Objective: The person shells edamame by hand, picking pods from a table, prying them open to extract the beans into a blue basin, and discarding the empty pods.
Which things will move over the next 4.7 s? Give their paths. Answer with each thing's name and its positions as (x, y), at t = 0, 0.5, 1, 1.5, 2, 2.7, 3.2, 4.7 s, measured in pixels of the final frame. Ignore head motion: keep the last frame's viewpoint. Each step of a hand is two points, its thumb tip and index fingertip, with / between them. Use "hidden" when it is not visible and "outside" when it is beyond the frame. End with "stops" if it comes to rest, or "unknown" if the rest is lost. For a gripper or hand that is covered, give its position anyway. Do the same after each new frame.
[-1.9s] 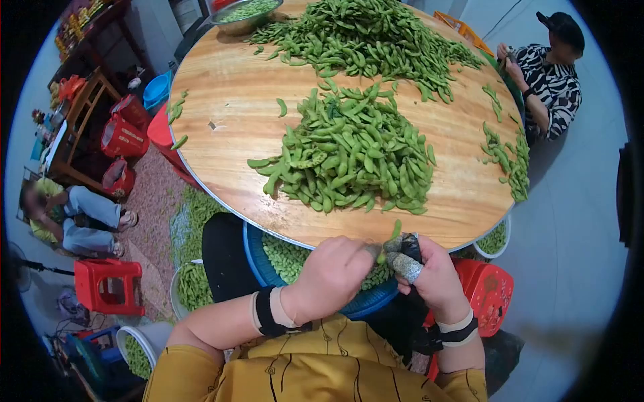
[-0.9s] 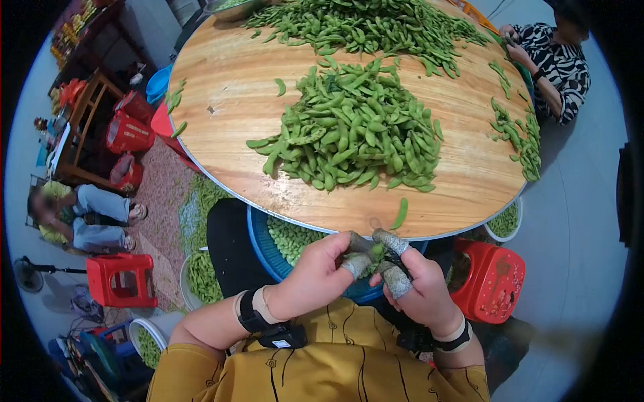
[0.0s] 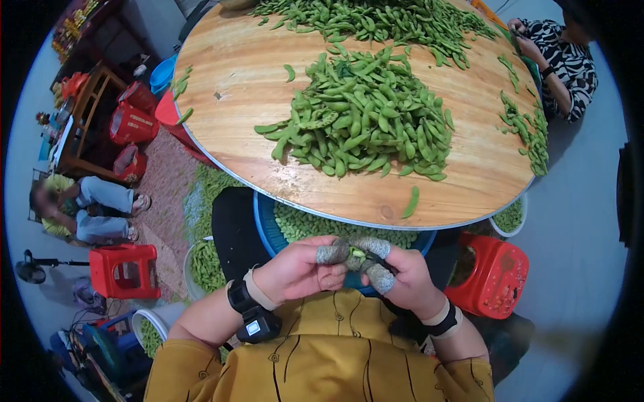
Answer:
green edamame pod: (357, 253) (347, 259) (353, 240) (339, 233) (356, 241) (359, 256) (346, 258) (365, 241)
small black shelling blade: (381, 262) (359, 261) (379, 247) (382, 254) (379, 256) (384, 265) (353, 262) (392, 247)
left hand: (338, 248)/(348, 252) (339, 259)/(336, 262) (340, 250)/(347, 243) (338, 235)/(349, 232) (351, 253)/(358, 250) (341, 253)/(351, 261) (335, 270)/(332, 273) (358, 250)/(366, 250)
right hand: (366, 269)/(355, 244) (356, 274)/(362, 259) (361, 261)/(359, 256) (365, 263)/(361, 250) (370, 270)/(364, 248) (364, 271)/(361, 249) (361, 275)/(366, 266) (383, 258)/(370, 230)

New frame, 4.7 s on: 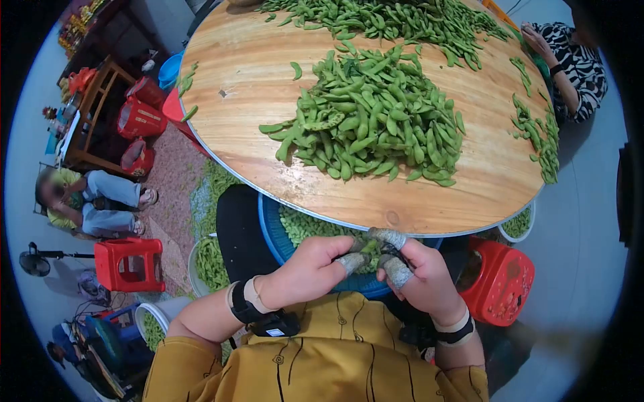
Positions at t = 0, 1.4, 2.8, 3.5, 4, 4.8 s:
green edamame pod: (369, 247) (354, 267) hidden hidden hidden hidden
green edamame pod: hidden hidden (410, 175) (419, 221) (404, 227) (372, 255)
small black shelling blade: (396, 254) (368, 259) (428, 184) (450, 219) (424, 240) hidden
left hand: (361, 257)/(369, 257) (338, 278)/(352, 279) (255, 245)/(256, 221) (395, 239)/(405, 225) (387, 245)/(395, 235) (355, 266)/(360, 272)
right hand: (387, 266)/(375, 237) (366, 275)/(374, 262) (419, 187)/(421, 169) (434, 229)/(428, 208) (418, 255)/(411, 216) (385, 270)/(366, 252)

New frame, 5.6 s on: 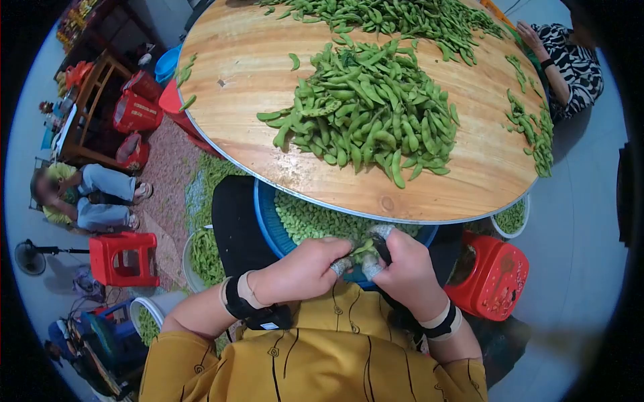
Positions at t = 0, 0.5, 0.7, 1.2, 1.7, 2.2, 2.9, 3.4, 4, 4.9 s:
green edamame pod: (363, 248) (353, 254) (355, 254) (351, 270) (317, 259) hidden hidden hidden hidden hidden
green edamame pod: (396, 170) (396, 170) (396, 170) (396, 170) (396, 170) (402, 179) (370, 213) (374, 229) (362, 234) (348, 261)
small black shelling blade: (381, 248) (380, 252) (382, 248) (383, 261) (371, 261) (435, 204) (398, 231) (390, 237) (383, 244) (373, 252)
left hand: (340, 260)/(351, 255) (338, 259)/(342, 264) (337, 262)/(337, 270) (339, 292)/(342, 281) (295, 272)/(296, 264) (253, 244)/(256, 230) (357, 227)/(364, 227) (351, 242)/(355, 235) (343, 247)/(342, 237) (328, 273)/(341, 272)
right hand: (368, 257)/(377, 236) (369, 260)/(373, 241) (370, 258)/(377, 242) (362, 282)/(362, 268) (368, 264)/(367, 253) (413, 200)/(420, 187) (388, 242)/(383, 209) (384, 249)/(371, 222) (375, 254)/(362, 242) (360, 261)/(368, 242)

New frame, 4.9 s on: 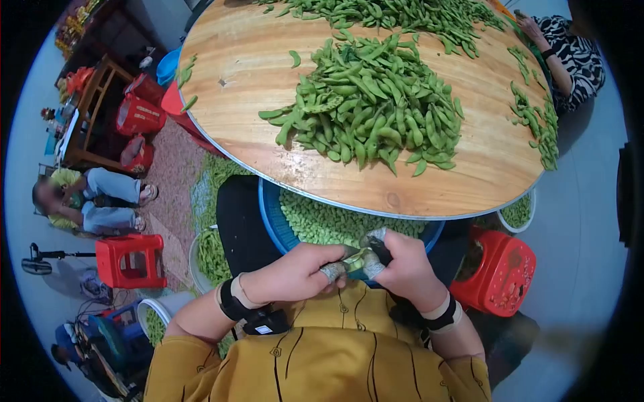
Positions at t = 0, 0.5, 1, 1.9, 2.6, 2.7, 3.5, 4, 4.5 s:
green edamame pod: (354, 258) (351, 246) (343, 251) (358, 261) (240, 246) hidden hidden hidden hidden
green edamame pod: (420, 168) (420, 168) (420, 168) (420, 168) (420, 168) (422, 164) (374, 223) (372, 228) (365, 240)
small black shelling blade: (379, 249) (380, 243) (363, 254) (383, 257) (434, 191) (435, 170) (409, 237) (396, 240) (391, 251)
left hand: (334, 271)/(347, 270) (329, 259)/(338, 254) (326, 263)/(331, 258) (336, 275)/(351, 231) (224, 252)/(231, 236) (205, 260)/(209, 242) (364, 236)/(374, 238) (357, 238)/(363, 229) (350, 235)/(358, 248)
right hand: (366, 259)/(374, 240) (372, 251)/(377, 234) (357, 265)/(362, 250) (365, 272)/(364, 258) (416, 197)/(429, 188) (422, 176)/(434, 165) (398, 245)/(392, 218) (389, 252)/(376, 219) (372, 258)/(371, 232)

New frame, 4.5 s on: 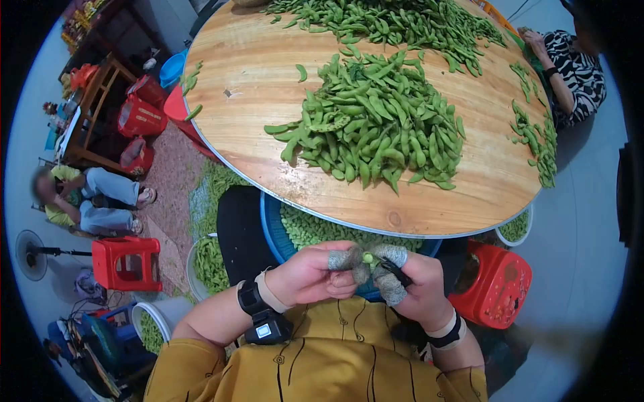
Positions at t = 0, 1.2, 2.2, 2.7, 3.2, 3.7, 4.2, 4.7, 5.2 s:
green edamame pod: (391, 182) (394, 231) (372, 246) (366, 247) (363, 242) (363, 254) (363, 251) (370, 260) (369, 271)
small black shelling blade: (392, 269) (421, 216) (392, 251) (387, 254) (398, 262) (389, 257) (401, 255) (392, 254) (395, 267)
left hand: (354, 254)/(361, 266) (343, 248)/(353, 245) (354, 251)/(366, 245) (346, 261)/(348, 251) (356, 248)/(363, 260) (350, 271)/(356, 260) (343, 263)/(341, 264) (347, 282)/(348, 275) (355, 269)/(358, 285)
right hand: (373, 276)/(373, 251) (400, 227)/(392, 213) (386, 263)/(373, 237) (382, 270)/(367, 252) (381, 273)/(375, 254) (374, 263)/(381, 246) (384, 261)/(387, 245) (376, 266)/(377, 268) (373, 284)/(372, 270)

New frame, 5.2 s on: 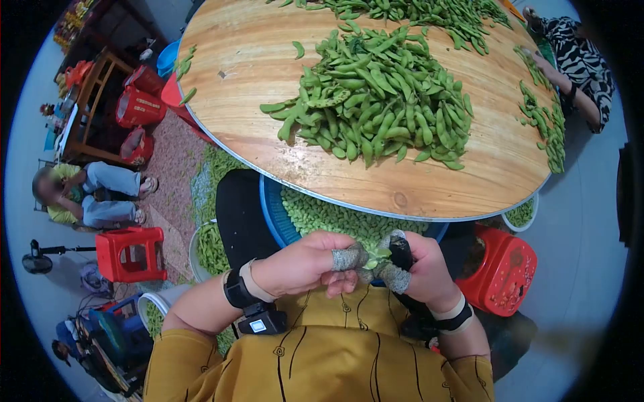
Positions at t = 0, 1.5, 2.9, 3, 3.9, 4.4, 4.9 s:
green edamame pod: hidden (412, 190) (374, 209) (370, 211) (360, 245) (293, 242) hidden
small black shelling blade: (401, 252) (448, 172) hidden hidden (380, 246) (391, 240) (422, 178)
left hand: (358, 254)/(362, 271) (403, 217)/(402, 187) (355, 229)/(353, 218) (361, 229)/(357, 221) (339, 253)/(338, 249) (281, 256)/(275, 250) (351, 199)/(359, 182)
right hand: (377, 271)/(376, 255) (423, 177)/(428, 172) (388, 229)/(369, 202) (386, 232)/(367, 208) (376, 261)/(386, 240) (372, 254)/(381, 237) (400, 181)/(411, 163)

